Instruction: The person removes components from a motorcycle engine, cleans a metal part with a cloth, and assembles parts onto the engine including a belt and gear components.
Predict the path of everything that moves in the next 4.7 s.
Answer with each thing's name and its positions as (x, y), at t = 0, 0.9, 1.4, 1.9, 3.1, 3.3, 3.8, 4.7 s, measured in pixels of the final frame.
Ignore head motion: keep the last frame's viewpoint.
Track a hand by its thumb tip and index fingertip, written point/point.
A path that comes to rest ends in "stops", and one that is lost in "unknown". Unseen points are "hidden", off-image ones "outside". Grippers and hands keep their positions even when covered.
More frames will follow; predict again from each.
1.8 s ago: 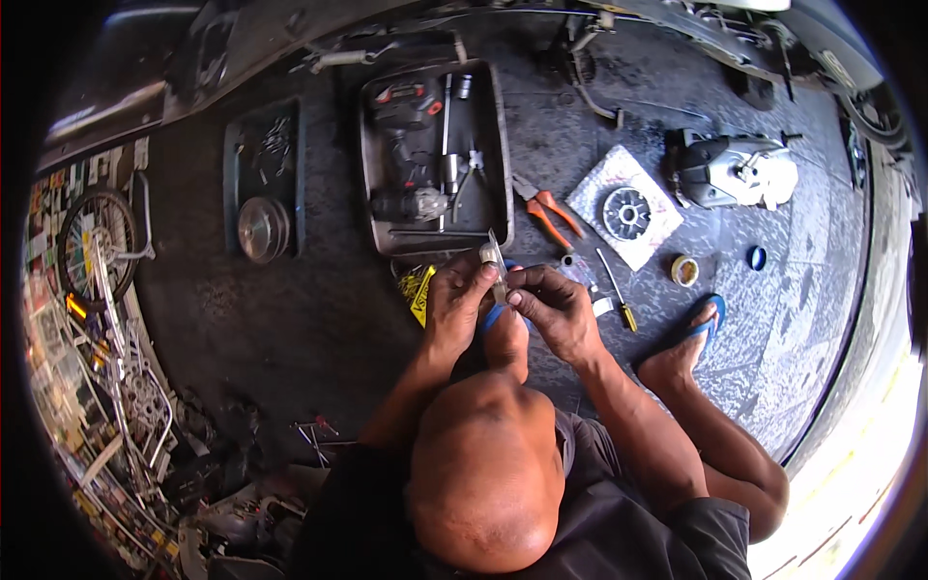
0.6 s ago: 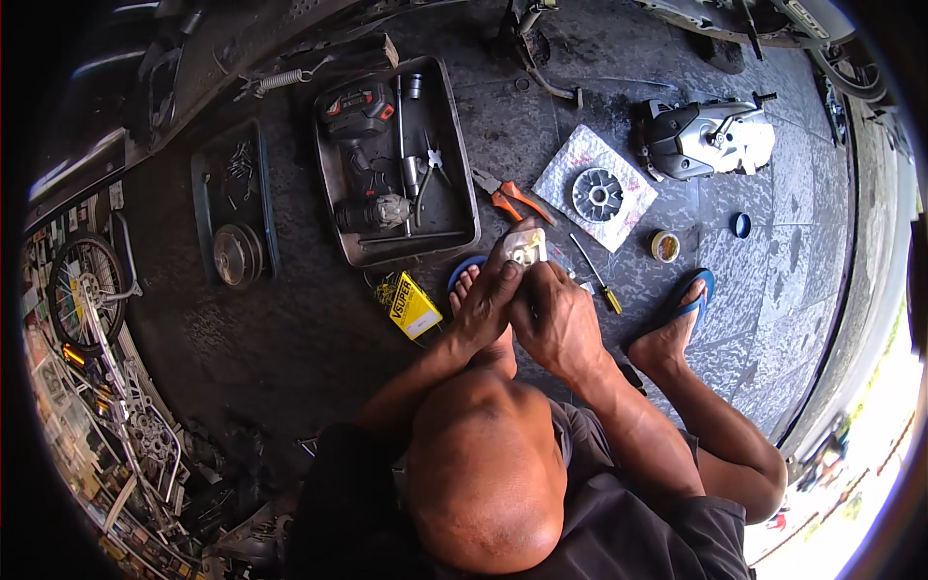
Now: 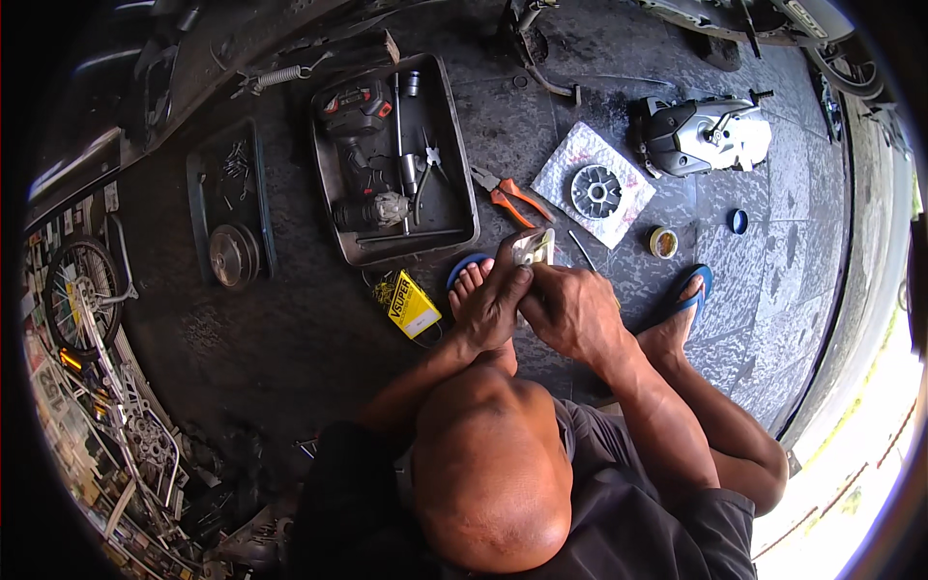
clear plastic roller packet: (532, 248) (607, 266) hidden hidden hidden hidden hidden hidden
set of cream roller weights: (534, 252) (499, 233) (556, 252) (600, 250) hidden hidden (585, 244) (570, 261)
left hand: (518, 268)/(532, 244) (469, 216)/(513, 198) (568, 271)/(550, 221) (551, 267)/(541, 242) (578, 213)/(580, 206) (575, 209)/(575, 203) (580, 216)/(590, 233) (576, 225)/(591, 243)
right hand: (532, 293)/(541, 290) (606, 290)/(593, 301) (573, 229)/(553, 225) (614, 241)/(592, 239) (608, 213)/(607, 214) (600, 209)/(606, 210) (600, 232)/(598, 228) (628, 233)/(618, 223)

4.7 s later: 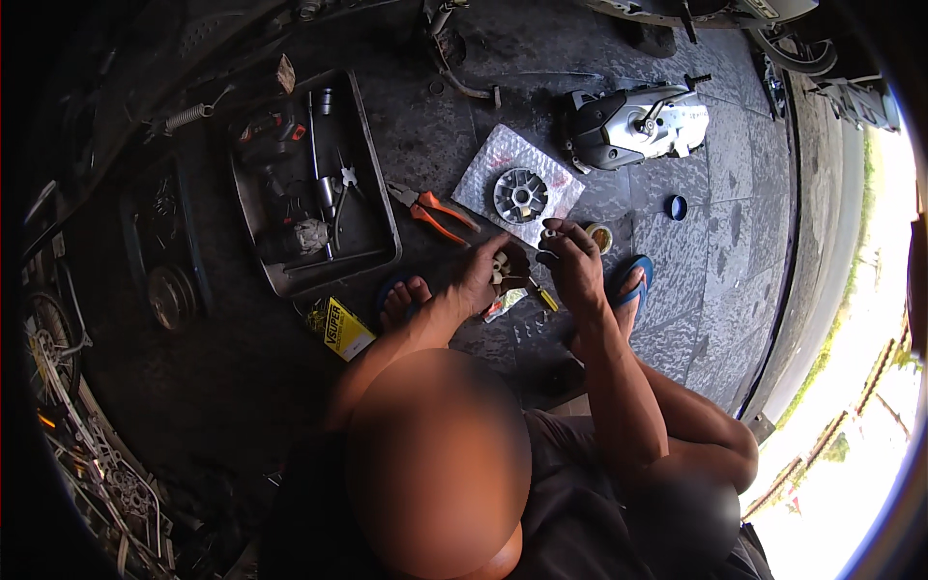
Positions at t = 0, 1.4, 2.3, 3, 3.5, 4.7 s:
set of cream roller weights: (500, 268) (488, 256) (486, 253) (487, 257) (485, 251) (482, 238)
left hand: (503, 231)/(521, 248) (488, 224)/(506, 232) (471, 215)/(495, 235) (473, 219)/(507, 236) (465, 215)/(500, 228) (470, 220)/(491, 222)
right hand: (557, 234)/(546, 225) (521, 244)/(521, 231) (526, 215)/(508, 202) (516, 207)/(515, 196) (517, 213)/(515, 195) (519, 181)/(526, 178)

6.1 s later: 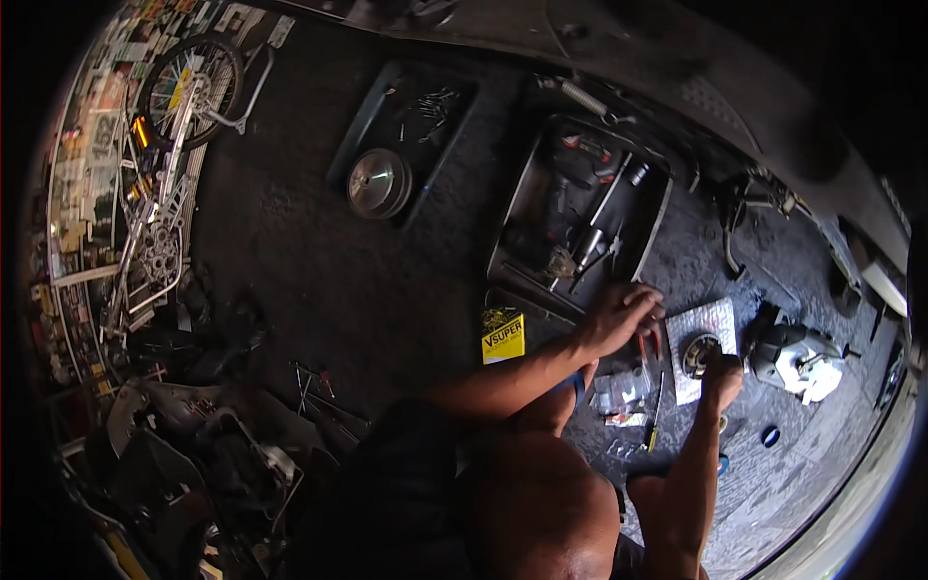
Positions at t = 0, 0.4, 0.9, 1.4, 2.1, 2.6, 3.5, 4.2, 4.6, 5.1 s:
notched metal ramp plate: hidden (402, 85) (403, 89) (502, 179) (680, 398) (686, 395) (713, 359) (705, 355) stops
left hand: (649, 293)/(657, 297) (440, 132)/(441, 129) (423, 89)/(383, 92) (449, 172)/(521, 163) (657, 378)/(668, 386) (707, 332)/(710, 320) (678, 335)/(674, 333) stops
right hand: (715, 344)/(716, 362) (734, 353)/(735, 364) (763, 413)/(759, 426) (684, 347)/(689, 340) (638, 409)/(664, 402) (650, 405)/(670, 403) (685, 370)/(702, 367) (683, 367)/(703, 360) (685, 366)/(695, 362) (689, 370)/(703, 368)

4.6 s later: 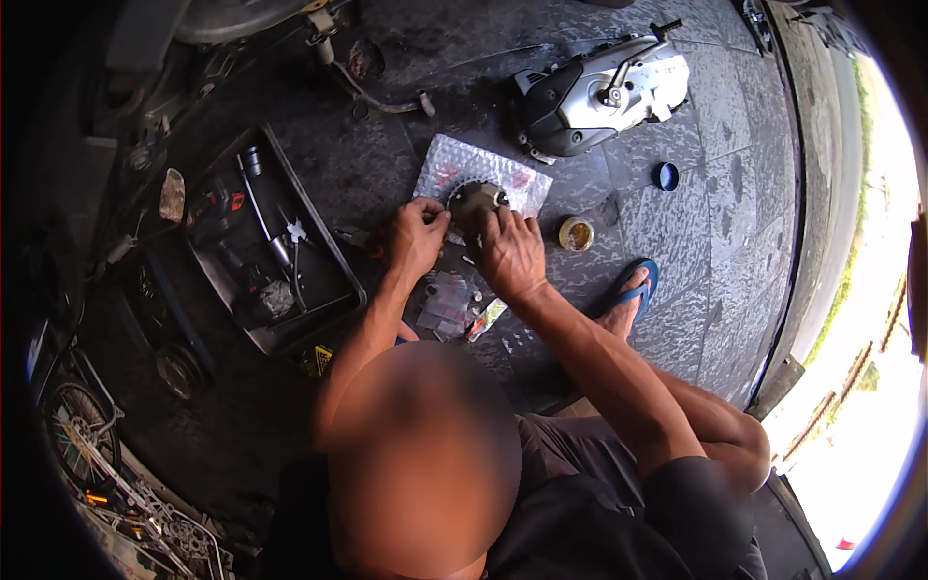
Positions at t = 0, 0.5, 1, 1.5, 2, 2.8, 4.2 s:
steel bushing sleeve: hidden hidden hidden hidden hidden (442, 284) (550, 283)
left hand: (447, 213)/(444, 214) (453, 212)/(447, 213) (297, 272)/(297, 266) (230, 290)/(233, 282) (412, 297)/(418, 261) (412, 319)/(406, 301) (490, 239)/(486, 188)
right hand: (477, 234)/(484, 218) (487, 230)/(500, 213) (517, 186)/(528, 193) (522, 290)/(523, 277) (467, 301)/(466, 271) (439, 295)/(450, 273) (570, 287)/(544, 262)

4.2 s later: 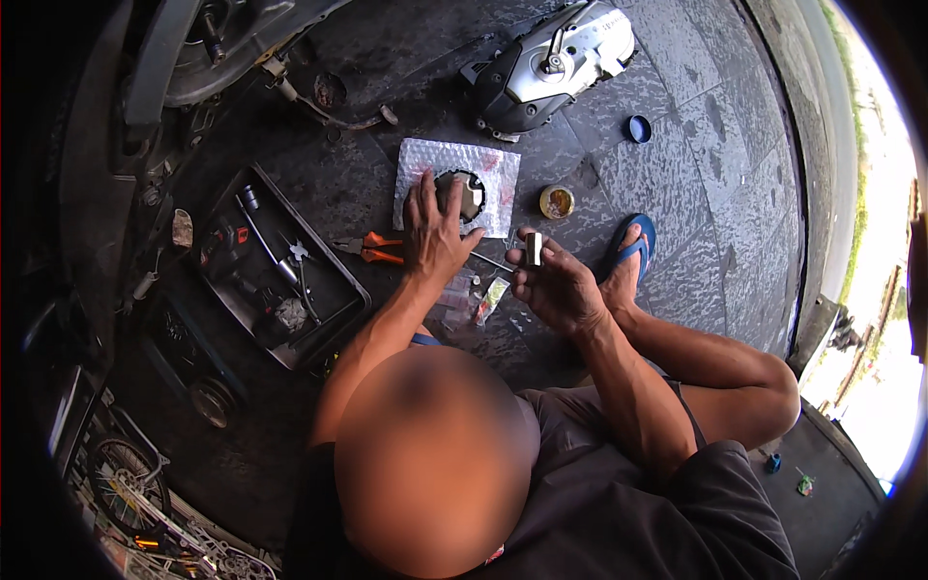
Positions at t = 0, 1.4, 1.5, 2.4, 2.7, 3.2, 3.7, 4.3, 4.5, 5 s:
silver variator pulley: (460, 196) (448, 225) (449, 225) (471, 219) (470, 220) (477, 217) (481, 211) (473, 202) (471, 212) (455, 210)
steel bushing sleeve: (534, 249) hidden hidden (570, 234) (563, 229) (595, 223) (502, 254) (503, 236) (487, 264) (499, 226)
left hand: (476, 224)/(459, 177) (415, 200)/(433, 221) (416, 201)/(435, 221) (439, 195)/(456, 217) (440, 196)/(457, 217) (445, 193)/(463, 211) (460, 194)/(467, 206) (465, 196)/(459, 204) (461, 184)/(450, 203) (433, 183)/(438, 203)
right hand: (552, 249)/(525, 231) (562, 228)/(563, 208) (561, 227)/(560, 210) (578, 223)/(565, 210) (575, 220)/(558, 208) (601, 217)/(581, 199) (516, 260)/(488, 217) (504, 236)/(469, 215) (492, 262)/(473, 213) (505, 229)/(500, 183)

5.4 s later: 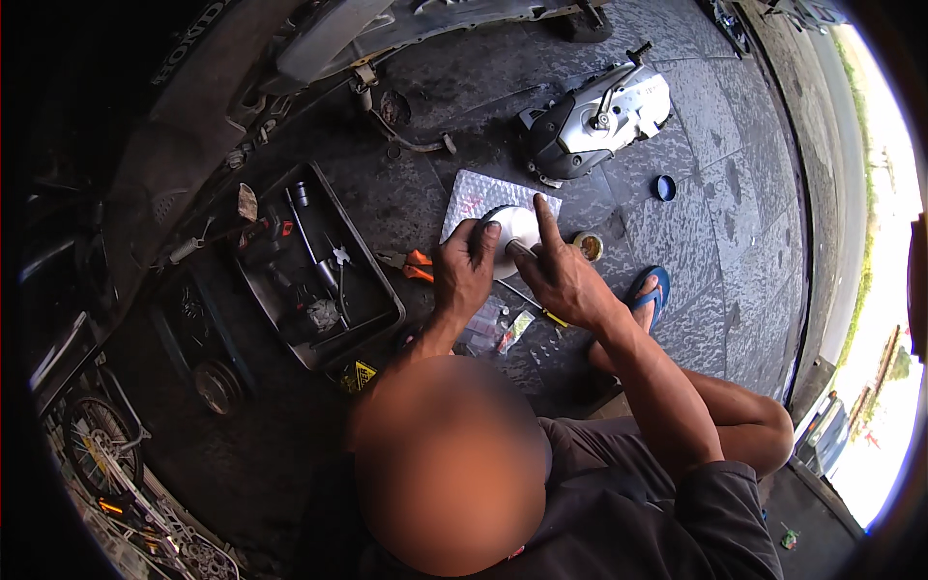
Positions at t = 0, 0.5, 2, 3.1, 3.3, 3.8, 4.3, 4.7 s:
silver variator pulley: (509, 239) (507, 238) (434, 156) (371, 149) (366, 138) (333, 87) (308, 54) (328, 28)
steel bushing sleeve: (518, 252) (512, 256) (451, 170) (379, 160) (369, 153) (341, 115) (318, 78) hidden
left hand: (496, 225)/(491, 234) (498, 236)/(486, 239) (420, 152)/(403, 170) (343, 141)/(345, 151) (311, 113)/(324, 124) (327, 117)/(337, 143) (311, 74)/(329, 86) (293, 30)/(320, 44)
right hand: (524, 255)/(550, 196) (532, 240)/(559, 204) (487, 150)/(509, 115) (469, 128)/(448, 130) (446, 70)/(406, 90) (431, 26)/(396, 39) outside (482, 97)/(469, 78)

